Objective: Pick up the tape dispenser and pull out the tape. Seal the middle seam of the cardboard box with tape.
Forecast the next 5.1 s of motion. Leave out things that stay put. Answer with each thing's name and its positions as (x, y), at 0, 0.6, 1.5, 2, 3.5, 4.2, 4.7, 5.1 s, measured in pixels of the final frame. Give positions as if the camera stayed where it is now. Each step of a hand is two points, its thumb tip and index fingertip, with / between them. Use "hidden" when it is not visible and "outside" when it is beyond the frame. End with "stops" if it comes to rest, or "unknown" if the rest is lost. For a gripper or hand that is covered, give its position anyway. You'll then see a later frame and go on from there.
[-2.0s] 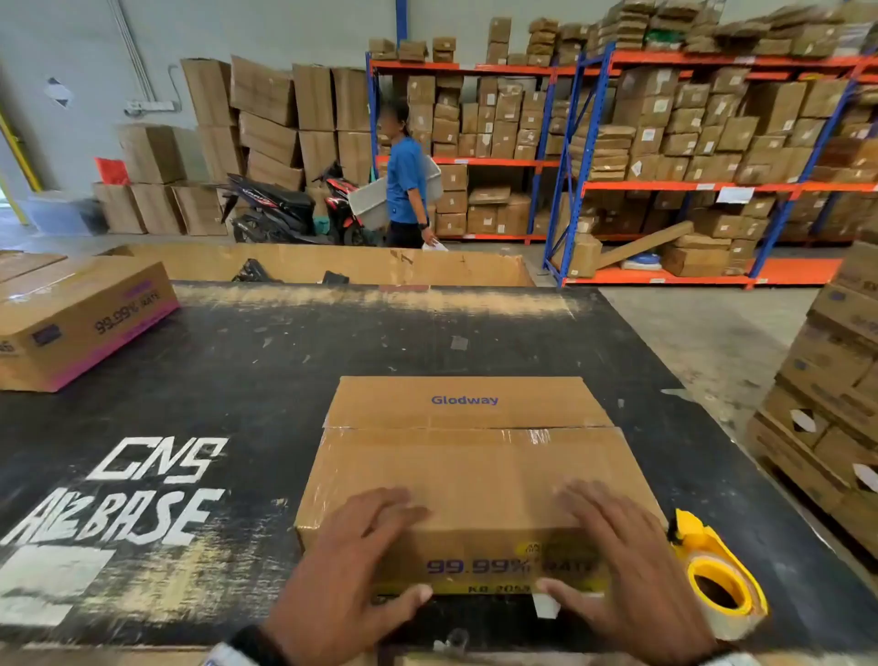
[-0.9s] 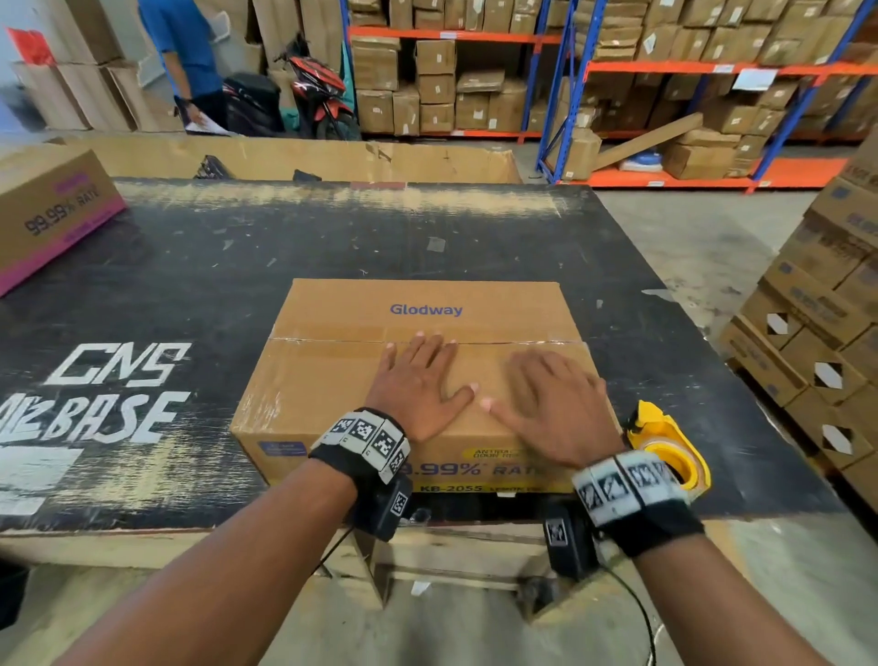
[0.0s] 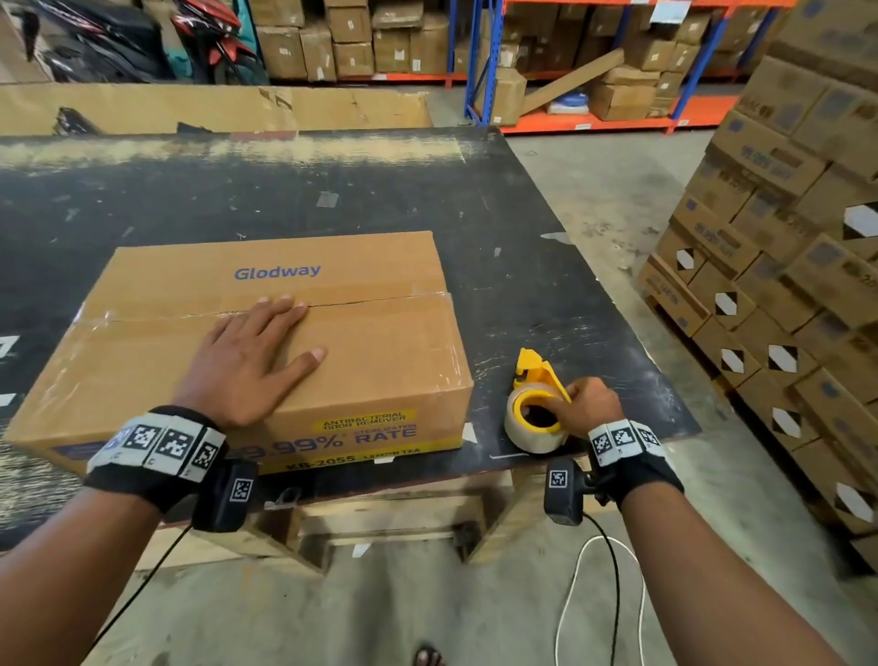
yellow tape dispenser: (538, 405) (501, 254) (152, 224) (16, 247) outside (320, 243) (349, 243) (476, 230)
left hand: (317, 351)/(305, 306) (316, 347)/(303, 303) (102, 360)/(107, 309) (26, 268)/(53, 259) (92, 362)/(81, 296) (93, 360)/(94, 296) (320, 336)/(290, 272) (336, 347)/(305, 289)
right hand: (540, 401)/(560, 415) (494, 254)/(517, 218) (197, 246)/(210, 197) (85, 278)/(91, 222) (79, 296)/(59, 244) (383, 291)/(340, 252) (366, 274)/(328, 246) (493, 270)/(450, 237)

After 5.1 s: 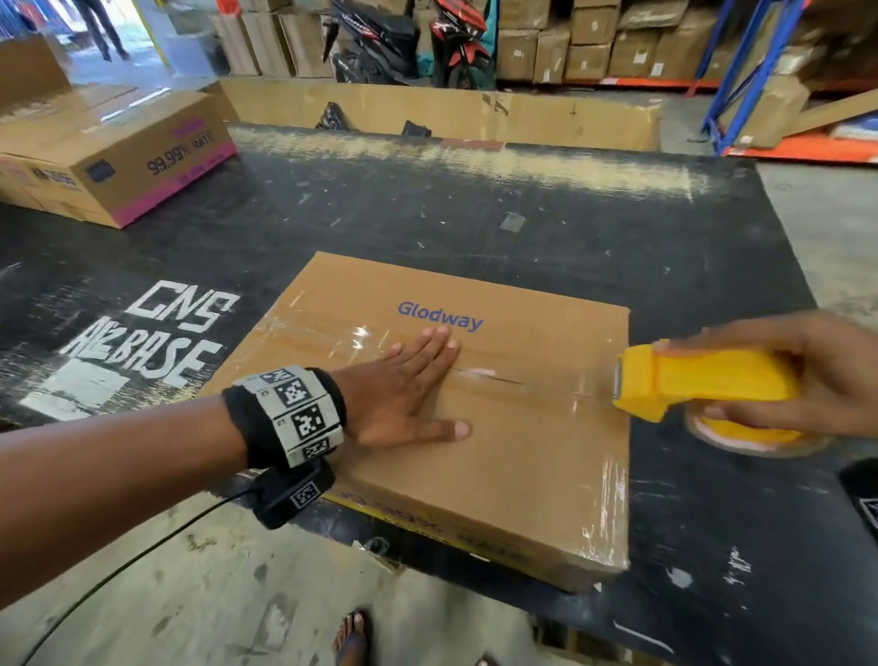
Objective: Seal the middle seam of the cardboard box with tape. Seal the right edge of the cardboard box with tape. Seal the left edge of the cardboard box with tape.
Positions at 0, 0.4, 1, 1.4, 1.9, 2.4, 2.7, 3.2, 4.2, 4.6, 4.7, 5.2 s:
yellow tape dispenser: (716, 391) (762, 465) (839, 493) (874, 523) (710, 443) (604, 430) (599, 404) (587, 397) outside outside outside outside
left hand: (465, 431)/(454, 343) (470, 436)/(457, 346) (661, 460)/(674, 441) (800, 390)/(819, 386) (690, 323)/(736, 309) (612, 260)/(645, 261) (605, 274)/(642, 274) (600, 305)/(643, 284) (578, 345)/(626, 314) (593, 362)/(652, 328) (615, 461)/(694, 441) (660, 608)/(734, 618)
right hand: (715, 430)/(656, 352) (747, 474)/(695, 417) (825, 492)/(818, 411) (852, 541)/outside (639, 455)/(766, 382) (532, 435)/(629, 369) (537, 405)/(633, 345) (540, 386)/(640, 352) outside outside outside outside

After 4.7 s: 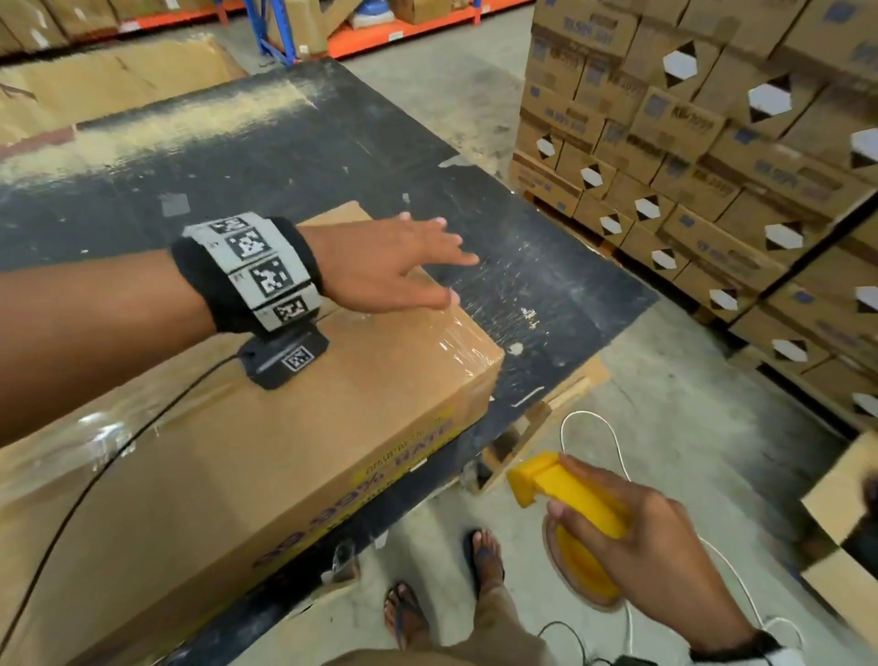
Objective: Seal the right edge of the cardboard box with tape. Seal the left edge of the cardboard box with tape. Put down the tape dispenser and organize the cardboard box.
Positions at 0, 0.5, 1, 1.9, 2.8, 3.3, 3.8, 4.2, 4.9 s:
yellow tape dispenser: (576, 519) (605, 446) (632, 459) outside outside outside outside outside (464, 644)
left hand: (451, 293)/(474, 247) (543, 336)/(566, 311) (528, 331)/(556, 297) outside outside outside outside outside/(58, 601) (277, 598)/(303, 501)
right hand: (548, 511)/(552, 462) (596, 486)/(647, 400) (628, 530)/(700, 394) outside outside outside outside outside outside/(452, 592)

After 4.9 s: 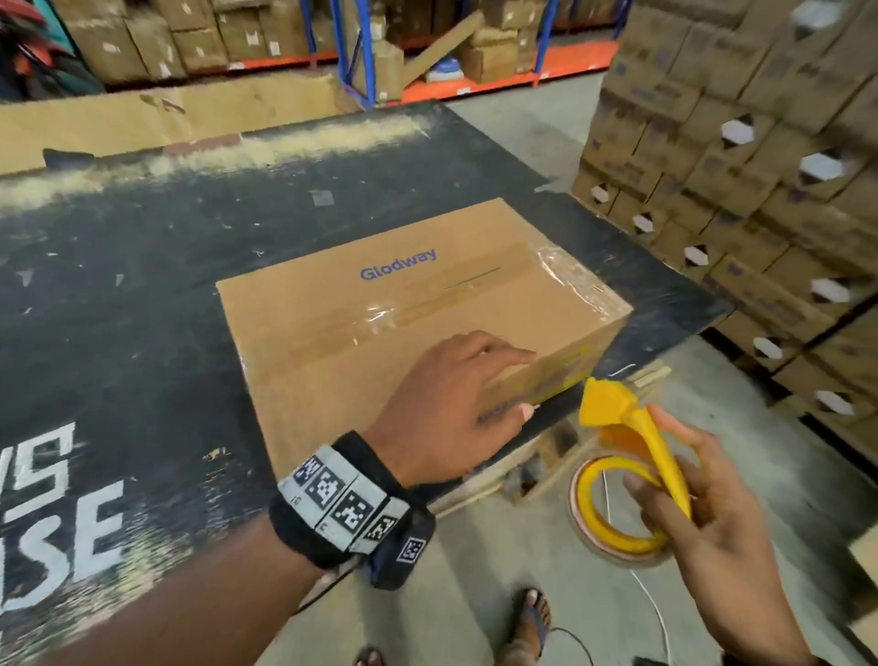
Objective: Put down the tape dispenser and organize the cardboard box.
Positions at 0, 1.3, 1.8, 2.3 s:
brown Glodway cardboard box: (412, 343) (442, 338) (430, 342) (433, 342)
yellow tape dispenser: (631, 474) (651, 306) (659, 309) (659, 309)
left hand: (523, 408)/(533, 356) (565, 336)/(539, 304) (349, 423)/(314, 385) (347, 428)/(314, 387)
right hand: (621, 483)/(642, 416) (630, 274)/(627, 257) (555, 305)/(547, 281) (558, 306)/(548, 279)

